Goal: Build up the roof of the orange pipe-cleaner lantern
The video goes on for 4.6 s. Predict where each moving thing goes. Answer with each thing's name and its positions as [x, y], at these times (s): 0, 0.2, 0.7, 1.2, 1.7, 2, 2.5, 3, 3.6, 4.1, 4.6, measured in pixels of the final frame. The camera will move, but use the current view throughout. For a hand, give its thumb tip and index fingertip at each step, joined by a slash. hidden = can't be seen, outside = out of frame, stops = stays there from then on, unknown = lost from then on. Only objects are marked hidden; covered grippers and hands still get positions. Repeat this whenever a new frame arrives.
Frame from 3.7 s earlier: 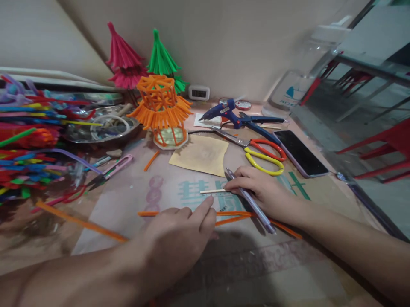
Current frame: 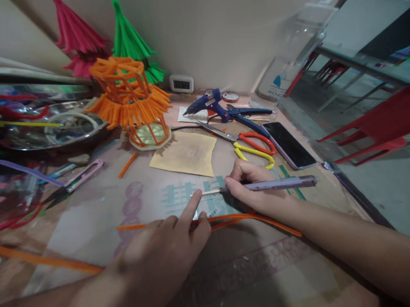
purple pen: [272, 184] [272, 185] [274, 188] [277, 189] [271, 188] [271, 189] [269, 186] [262, 195] hidden hidden hidden
right hand: [224, 182]/[239, 188] [224, 183]/[239, 189] [224, 184]/[238, 191] [225, 184]/[238, 192] [223, 185]/[237, 192] [222, 184]/[237, 191] [223, 181]/[238, 188] [234, 171]/[227, 166] [192, 167]/[197, 166] [132, 180]/[139, 179] unknown

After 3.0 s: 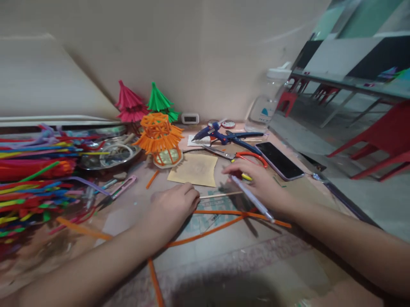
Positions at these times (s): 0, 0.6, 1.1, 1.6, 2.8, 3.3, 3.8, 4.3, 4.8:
long wooden stick: [219, 195] [160, 91] [152, 79] [207, 111] [199, 101] [133, 71] [130, 73] [149, 59] [140, 69]
purple pen: [252, 198] hidden hidden hidden [148, 190] stops
left hand: [192, 198]/[193, 201] [164, 171]/[160, 172] [149, 172]/[159, 159] [213, 183]/[204, 180] [150, 127]/[146, 130] [151, 140]/[138, 120] [148, 139]/[139, 122] stops
right hand: [229, 179]/[224, 176] [199, 179]/[203, 178] [160, 186]/[163, 187] [192, 112]/[185, 135] [185, 84]/[188, 110] [129, 80]/[137, 97] [124, 81]/[133, 99] [139, 58]/[147, 82] [134, 73]/[139, 91]

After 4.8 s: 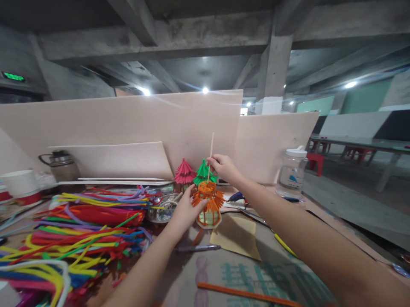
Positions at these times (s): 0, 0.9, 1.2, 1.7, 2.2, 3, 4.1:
long wooden stick: [211, 157] [208, 159] [218, 160] [253, 175] [286, 207] [290, 202] [251, 242]
orange pipe-cleaner lantern: [208, 204] [208, 203] [219, 201] stops
left hand: [206, 199]/[198, 185] [203, 197]/[197, 185] [212, 190]/[214, 190] [248, 214]/[245, 218] [288, 255]/[285, 267] [251, 292]/[249, 292] [201, 236]/[196, 239]
right hand: [208, 159]/[207, 167] [204, 161]/[205, 170] [211, 164]/[211, 176] [274, 199]/[266, 199] [285, 220]/[277, 228] [290, 210]/[287, 217] [268, 245]/[267, 250]

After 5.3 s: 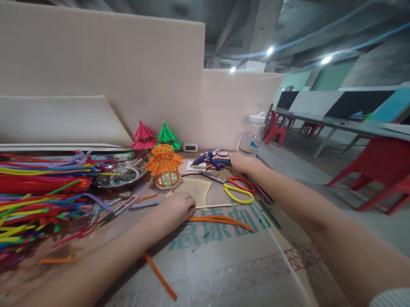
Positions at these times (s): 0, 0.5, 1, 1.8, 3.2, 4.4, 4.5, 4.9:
long wooden stick: [211, 206] [192, 169] [185, 171] [198, 128] hidden hidden hidden hidden
dark blue cutting pliers: [224, 161] [248, 145] [208, 162] [205, 177] [211, 222] [217, 228] stops
left hand: [193, 207]/[192, 212] [199, 189]/[199, 192] [181, 184]/[184, 180] [176, 179]/[178, 183] [180, 207]/[199, 224] [188, 225]/[200, 235] [188, 228]/[204, 236] [189, 232]/[204, 239]
right hand: [229, 168]/[228, 163] [233, 151]/[230, 150] [201, 190]/[199, 183] [212, 187]/[204, 169] [230, 191]/[216, 174] [234, 190]/[223, 185] [233, 190]/[223, 185] [229, 189]/[224, 186]

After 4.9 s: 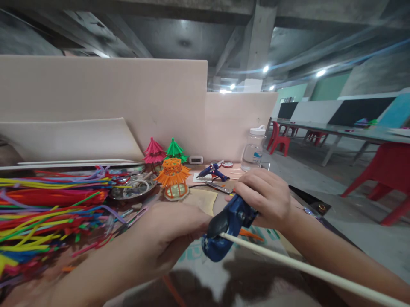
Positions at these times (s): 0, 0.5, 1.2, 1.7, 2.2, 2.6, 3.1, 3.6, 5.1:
long wooden stick: [307, 269] [244, 182] [204, 193] [186, 177] [204, 205] [199, 206] stops
short wooden stick piece: hidden hidden hidden hidden hidden hidden [208, 205] hidden [189, 186]
dark blue cutting pliers: [228, 225] [216, 220] [208, 212] [232, 201] [254, 152] [247, 153] [223, 166] [242, 141] [240, 172]
red and yellow scissors: hidden hidden [240, 193] [240, 193] [240, 193] [240, 193] [240, 193] [240, 193] [243, 182]
left hand: [203, 233]/[216, 241] [200, 235]/[211, 187] [202, 227]/[215, 194] [186, 207]/[199, 172] [181, 222]/[196, 220] [179, 212]/[195, 210] [214, 217]/[216, 225] [204, 195]/[207, 201] [190, 190]/[196, 191]
right hand: [236, 196]/[231, 193] [226, 217]/[218, 208] [209, 225]/[219, 223] [219, 209]/[223, 203] [246, 161]/[249, 161] [241, 159]/[248, 165] [224, 149]/[219, 166] [233, 152]/[234, 155] [236, 189]/[233, 182]

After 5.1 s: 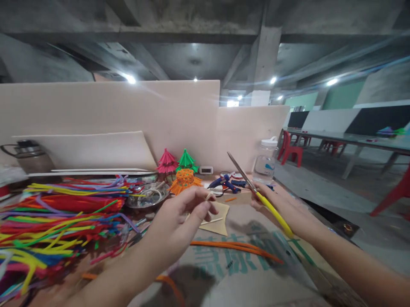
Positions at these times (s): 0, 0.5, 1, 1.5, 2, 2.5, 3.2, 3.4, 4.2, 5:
short wooden stick piece: [208, 198] [211, 199] [214, 200] [217, 201] hidden hidden [210, 201] [207, 198] [212, 199] [219, 215]
red and yellow scissors: [259, 195] [254, 225] [257, 230] [263, 227] [257, 229] [257, 227] [252, 215] [254, 212] hidden [250, 186]
left hand: [209, 202]/[214, 203] [212, 213]/[221, 205] [210, 217]/[222, 218] [212, 210]/[222, 211] [210, 213]/[224, 214] [213, 217]/[224, 222] [220, 199]/[212, 204] [217, 195]/[212, 201] [219, 203]/[217, 208] [227, 220]/[222, 229]
right hand: [251, 202]/[248, 195] [237, 240]/[238, 214] [241, 246]/[236, 215] [237, 243]/[237, 212] [238, 251]/[235, 213] [239, 244]/[246, 225] [253, 218]/[252, 214] [256, 214]/[251, 209] unknown

